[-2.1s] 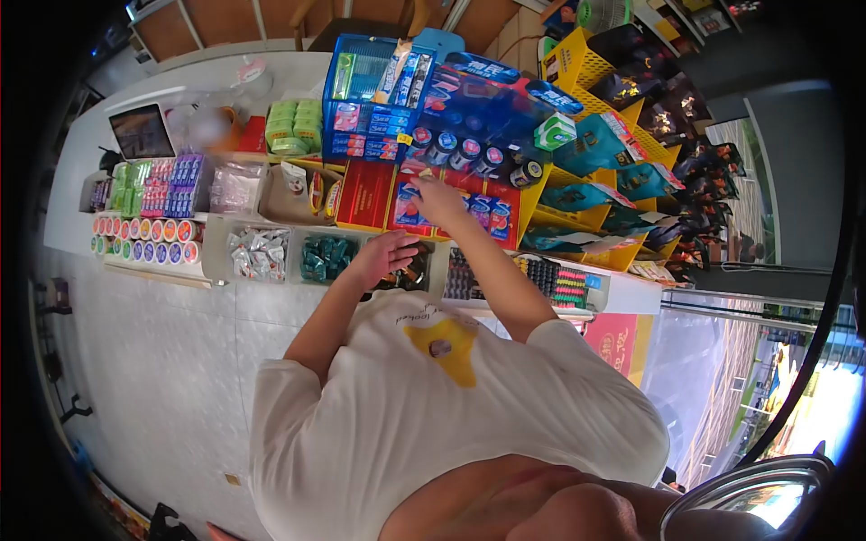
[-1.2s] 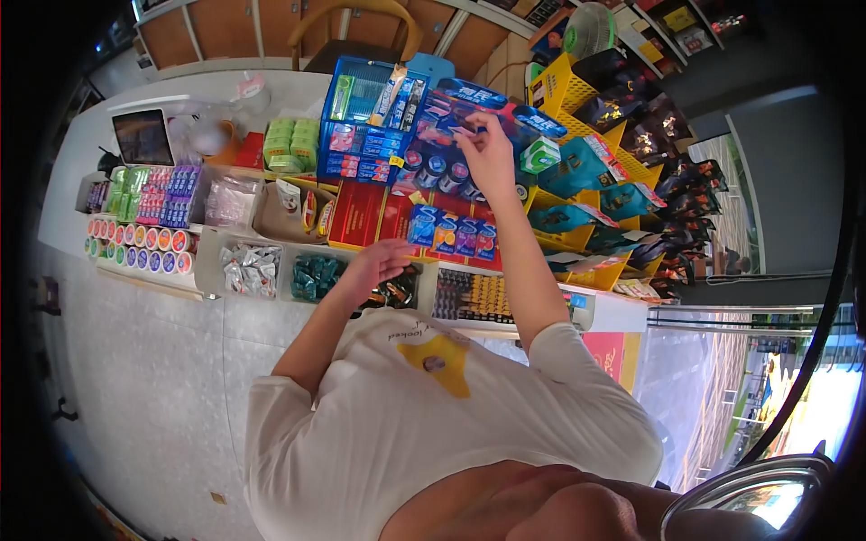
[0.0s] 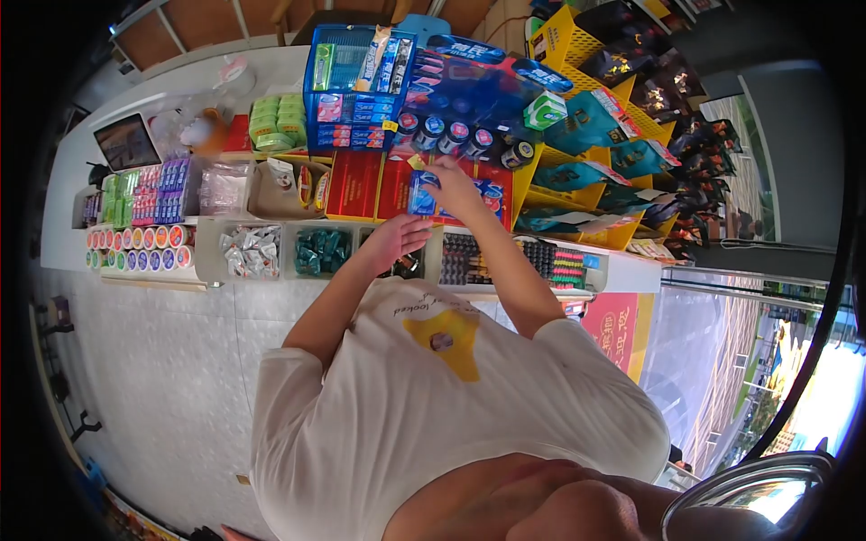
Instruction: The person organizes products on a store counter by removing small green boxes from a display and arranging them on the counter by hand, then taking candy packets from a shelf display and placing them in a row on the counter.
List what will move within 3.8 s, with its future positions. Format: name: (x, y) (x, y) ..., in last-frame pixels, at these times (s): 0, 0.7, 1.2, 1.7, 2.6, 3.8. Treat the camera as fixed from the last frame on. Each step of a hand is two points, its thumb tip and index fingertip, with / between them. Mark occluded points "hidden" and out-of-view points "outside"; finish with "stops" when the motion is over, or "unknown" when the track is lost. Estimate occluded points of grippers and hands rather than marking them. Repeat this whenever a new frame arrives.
blue candy packet: (424, 193) (473, 82) (454, 74) (451, 84) stops
blue candy packet: hidden (420, 192) (420, 192) (421, 193) (468, 100) (446, 94)
left hand: (409, 214)/(423, 217) (407, 220)/(423, 216) (396, 229)/(413, 227) (404, 216)/(417, 220) (400, 212)/(415, 207) (434, 215)/(444, 219)
right hand: (425, 188)/(426, 168) (472, 87)/(482, 69) (462, 90)/(465, 66) (420, 179)/(418, 165) (479, 100)/(493, 86) (451, 190)/(452, 176)

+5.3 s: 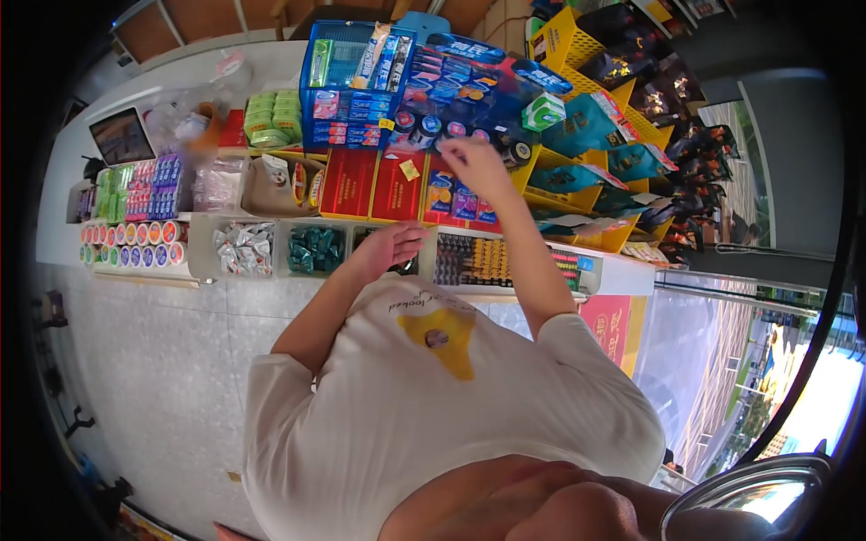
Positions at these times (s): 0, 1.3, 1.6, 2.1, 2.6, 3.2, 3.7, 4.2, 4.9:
orange and blue candy packet: (440, 193) (473, 98) stops
purple and blue candy packet: (464, 202) (464, 202) (464, 202) (464, 202) (468, 197) (498, 145) (514, 98) stops
purple and blue candy packet: hidden hidden hidden hidden hidden (472, 198) (472, 198) (472, 198) (456, 190)
left hand: (403, 223)/(418, 225) (393, 222)/(408, 219) (396, 227)/(412, 227) (427, 225)/(435, 225) (453, 208)/(460, 210) (440, 202)/(442, 190) (417, 223)/(429, 218) (419, 229)/(429, 228) (456, 214)/(447, 207)
right hand: (448, 155)/(447, 145) (481, 99)/(485, 82) (489, 95)/(493, 76) (489, 185)/(493, 169) (470, 188)/(473, 177) (511, 149)/(519, 134) (517, 96)/(526, 84) (523, 127)/(531, 113) (457, 193)/(459, 184)

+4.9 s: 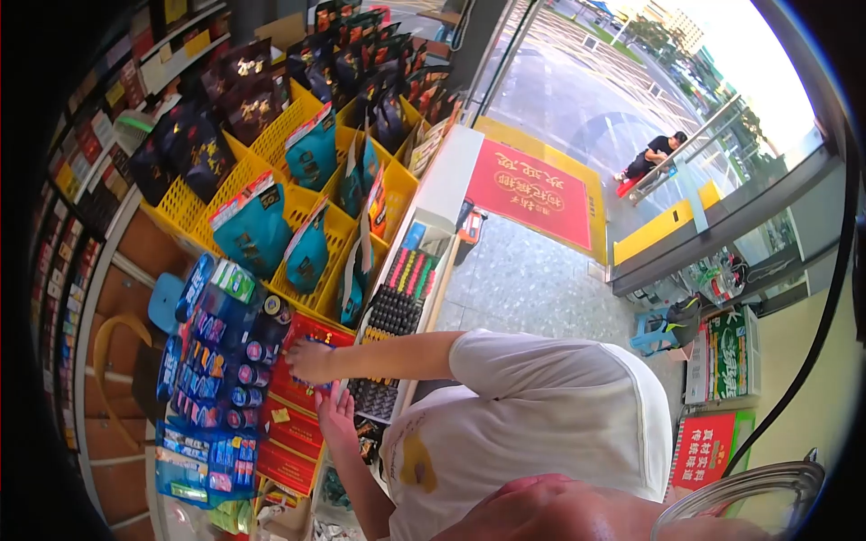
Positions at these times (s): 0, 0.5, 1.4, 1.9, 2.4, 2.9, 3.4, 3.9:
purple and blue candy packet: (303, 375) (285, 403) (254, 375) (228, 339) (215, 329) (221, 335) stops
red and blue candy packet: (319, 352) (319, 352) (319, 352) (319, 352) (319, 352) (319, 352) (321, 360) (222, 306)
left hand: (321, 398)/(317, 389) (302, 418)/(289, 412) (341, 434)/(337, 423) (339, 450)/(337, 438) (340, 472)/(340, 460) (339, 424)/(333, 410) (335, 389)/(324, 373) (323, 430)/(319, 415)
right hand: (306, 378)/(298, 372) (291, 407)/(272, 396) (273, 408)/(252, 399) (232, 344)/(214, 333) (219, 335)/(198, 322) (306, 354)/(289, 338) (321, 363)/(308, 349) (222, 313)/(208, 299)

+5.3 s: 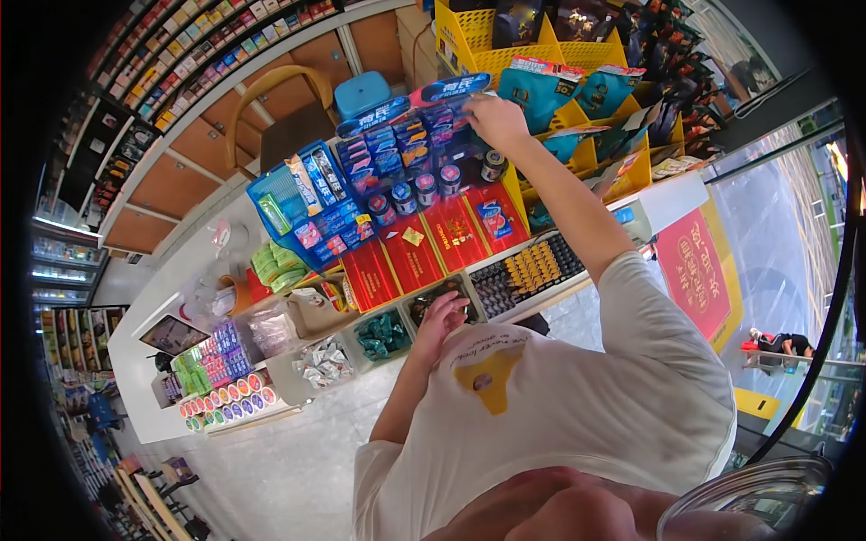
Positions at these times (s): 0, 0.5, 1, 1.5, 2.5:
red and blue candy packet: (495, 219) (495, 219) (494, 216) (469, 117) (465, 128)
left hand: (450, 304)/(455, 294) (459, 295)/(465, 286) (495, 251)/(490, 236) (450, 300)/(458, 292) (464, 354)/(469, 350)
right hand: (470, 117)/(467, 111) (483, 203)/(482, 188) (490, 219)/(490, 192) (468, 125)/(477, 97) (494, 366)/(492, 356)

